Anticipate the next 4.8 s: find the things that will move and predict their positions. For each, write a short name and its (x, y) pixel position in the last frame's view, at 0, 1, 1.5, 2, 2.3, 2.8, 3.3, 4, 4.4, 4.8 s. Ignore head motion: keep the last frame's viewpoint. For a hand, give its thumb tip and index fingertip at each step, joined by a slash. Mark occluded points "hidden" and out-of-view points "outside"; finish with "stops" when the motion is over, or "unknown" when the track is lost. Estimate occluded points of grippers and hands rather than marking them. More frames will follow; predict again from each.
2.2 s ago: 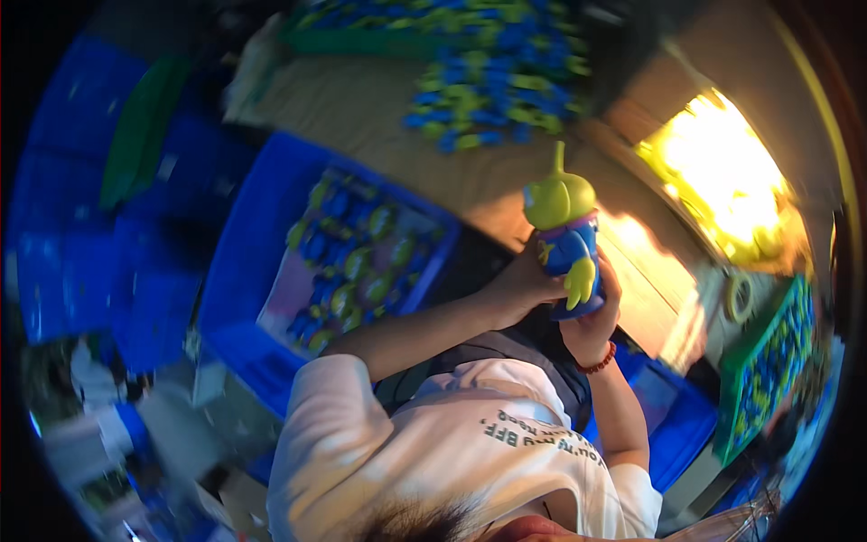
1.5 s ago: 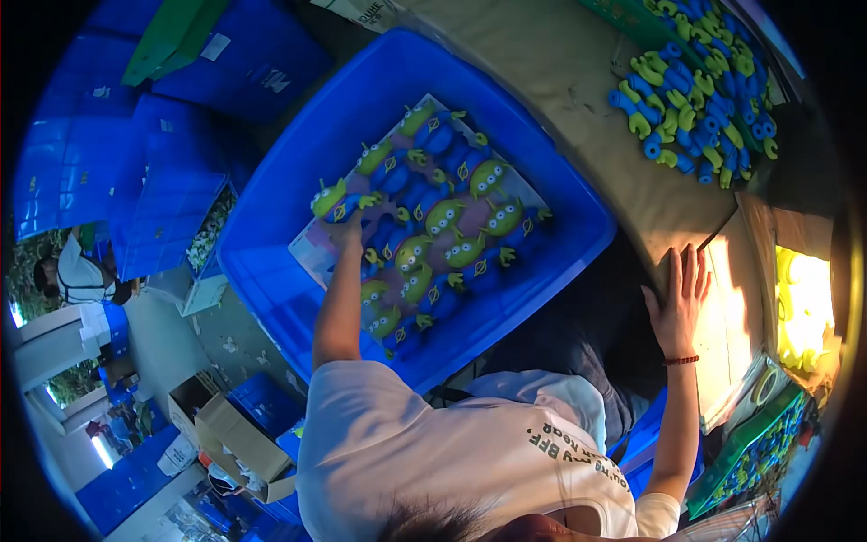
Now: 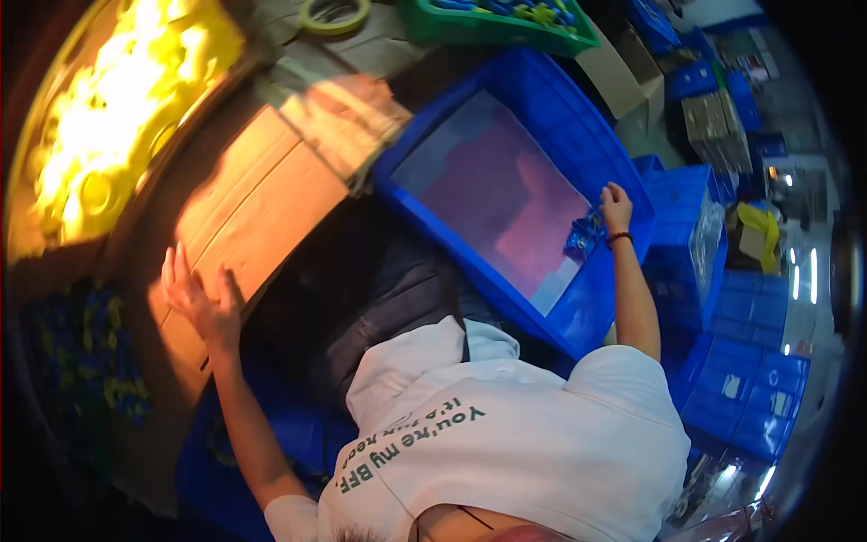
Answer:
blue toy body shell with wired halves: (585, 234) (563, 222) (381, 137) (214, 258) (187, 264) (195, 266) (202, 259) stops
left hand: (212, 269)/(179, 246) (193, 286)/(173, 265) (411, 255)/(329, 192) (190, 288)/(190, 263) (172, 292)/(162, 270) (218, 281)/(161, 234) (267, 288)/(212, 218) (227, 257)/(224, 254) stops
right hand: (603, 189)/(607, 185) (560, 218)/(595, 214) (412, 172)/(438, 64) (280, 265)/(246, 238) (263, 211)/(230, 206) (270, 261)/(245, 248) (322, 325)/(313, 319) (238, 244)/(242, 235) stops

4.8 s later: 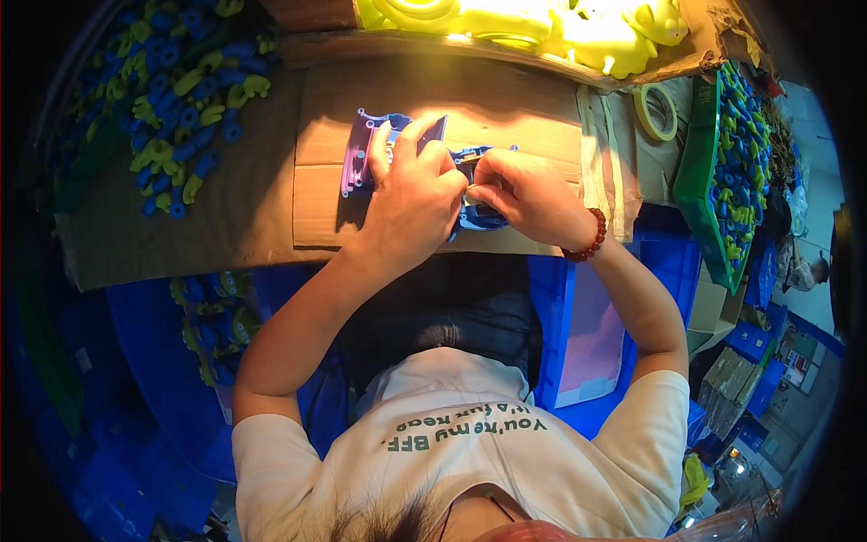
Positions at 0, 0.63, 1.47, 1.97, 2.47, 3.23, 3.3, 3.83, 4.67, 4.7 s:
blue toy body shell with wired halves: (440, 173) (443, 174) (444, 171) (442, 171) (445, 171) (472, 173) stops
left hand: (458, 193)/(457, 192) (457, 193)/(455, 194) (451, 191)/(454, 186) (458, 193)/(456, 189) (451, 206)/(458, 170) (307, 121)/(318, 72) (260, 108)/(273, 71) (243, 107)/(248, 82) (317, 228)/(338, 207) (330, 227)/(357, 210)
right hand: (471, 197)/(484, 189) (474, 194)/(484, 187) (481, 195)/(477, 188) (482, 198)/(480, 189) (487, 197)/(489, 164) (577, 241)/(586, 178) (614, 223)/(621, 177) (720, 176)/(720, 171) stops

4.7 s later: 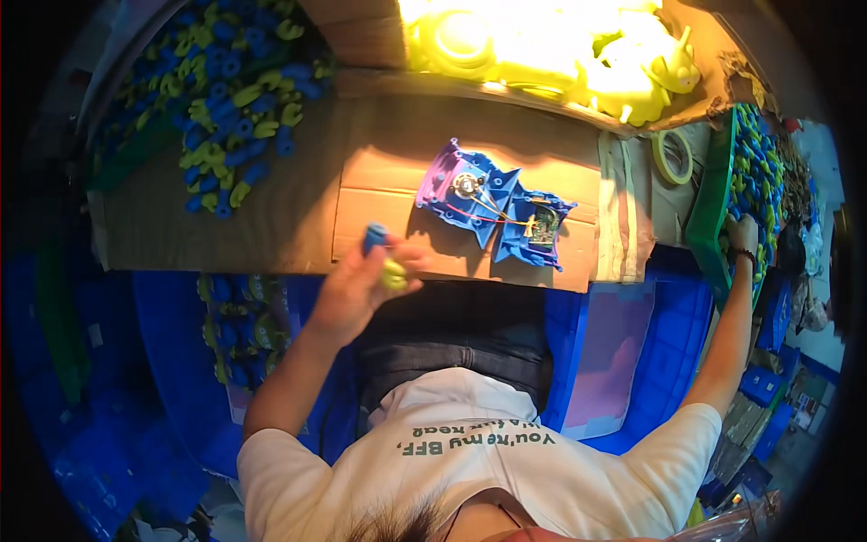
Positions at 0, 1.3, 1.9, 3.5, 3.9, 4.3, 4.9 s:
blue toy arm with green hand: (383, 259) (442, 237) (441, 236) (458, 253) stops
green three-eyed alien head: hidden hidden hidden (577, 8) (466, 271) (442, 312) (412, 179)
left hand: (367, 247)/(391, 235) (440, 214)/(453, 241) (441, 203)/(429, 193) (408, 182)/(404, 149) (457, 287)/(478, 278) (438, 326)/(467, 278) (436, 179)/(416, 145)
right hand: (732, 216)/(738, 215) (496, 152)/(460, 129) (495, 162)/(460, 130) outside (517, 238)/(475, 217) (488, 283)/(453, 269) (488, 268)/(485, 183)

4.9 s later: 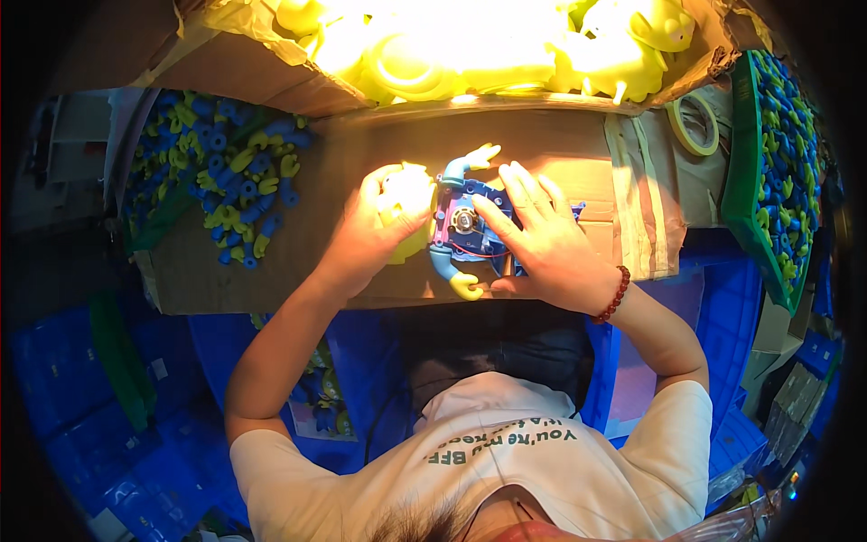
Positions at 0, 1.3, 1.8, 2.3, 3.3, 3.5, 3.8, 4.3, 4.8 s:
blue toy body shell with wired halves: (485, 224) (491, 227) (528, 235) (540, 219) (485, 227) (482, 224) (478, 226) (480, 222) (477, 217)
green three-eyed alien head: (406, 210) (420, 206) (406, 211) (425, 212) (439, 222) (440, 219) (439, 221) (442, 216) (433, 213)
left hand: (426, 209)/(408, 173) (440, 227)/(421, 169) (487, 255)/(494, 231) (506, 234)/(503, 216) (427, 199)/(436, 176) (429, 199)/(430, 173) (434, 200)/(431, 174) (466, 253)/(445, 179) (466, 248)/(444, 166)
right hand: (501, 285)/(477, 203) (505, 290)/(488, 202) (550, 275)/(579, 194) (555, 255)/(568, 170) (513, 265)/(465, 189) (514, 265)/(464, 192) (513, 265)/(458, 196) (504, 266)/(461, 196) (499, 260)/(450, 190)

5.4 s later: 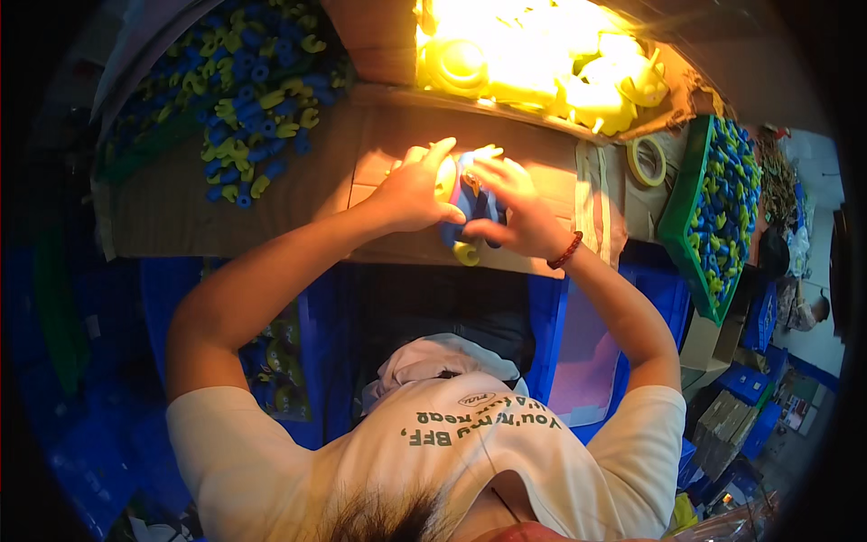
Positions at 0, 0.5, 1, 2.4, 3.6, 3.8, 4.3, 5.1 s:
blue toy body shell with wired halves: (477, 203) (476, 209) (490, 269) (219, 380) hidden hidden hidden hidden
blue toy arm with green hand: (461, 247) (454, 255) (479, 322) hidden hidden hidden hidden hidden
blue toy arm with green hand: (481, 156) (479, 163) (513, 214) (221, 375) hidden hidden hidden hidden
green three-eyed alien head: (436, 183) (429, 190) (439, 225) (202, 380) hidden hidden hidden hidden
left hand: (455, 224)/(446, 145) (455, 227)/(446, 157) (442, 285)/(468, 184) (230, 372)/(211, 388) (153, 285)/(132, 280) (131, 118)/(127, 103) (199, 11)/(199, 3) outside
right hand: (477, 225)/(478, 160) (478, 222)/(481, 188) (552, 198)/(488, 177) (352, 231)/(329, 190) (378, 249)/(365, 214) (436, 265)/(426, 230) (674, 294)/(677, 281) (657, 281)/(655, 274)

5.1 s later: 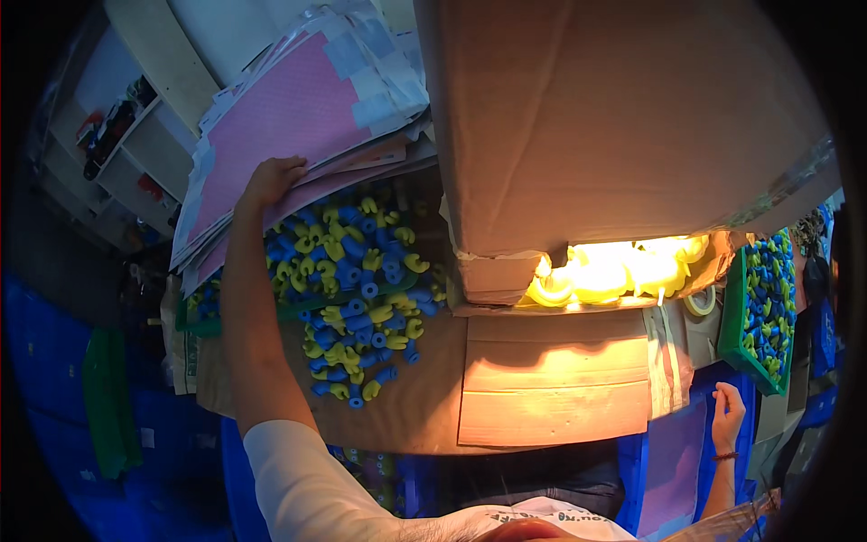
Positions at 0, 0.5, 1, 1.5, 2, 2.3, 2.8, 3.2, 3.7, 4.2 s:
pink sheet with pale border: (282, 133) (275, 130) (271, 147) (277, 137) (226, 387) (306, 527) (339, 505) (344, 506) (346, 493) (363, 504)
left hand: (304, 171)/(303, 164) (285, 168)/(288, 167) (298, 184)/(293, 172) (291, 176)/(294, 167) (264, 444)/(256, 416) (374, 520)/(361, 496) (411, 491)/(390, 475) (405, 482)/(385, 472) (385, 476)/(374, 461) (382, 487)/(383, 474)
right hand: (724, 396)/(721, 390) (708, 395)/(704, 391) (677, 396)/(674, 393) (673, 405)/(671, 402) (659, 417)/(653, 414) (653, 416)/(646, 412) (665, 435)/(659, 429) (670, 438)/(663, 434) (706, 458)/(705, 451) (631, 507)/(649, 494)

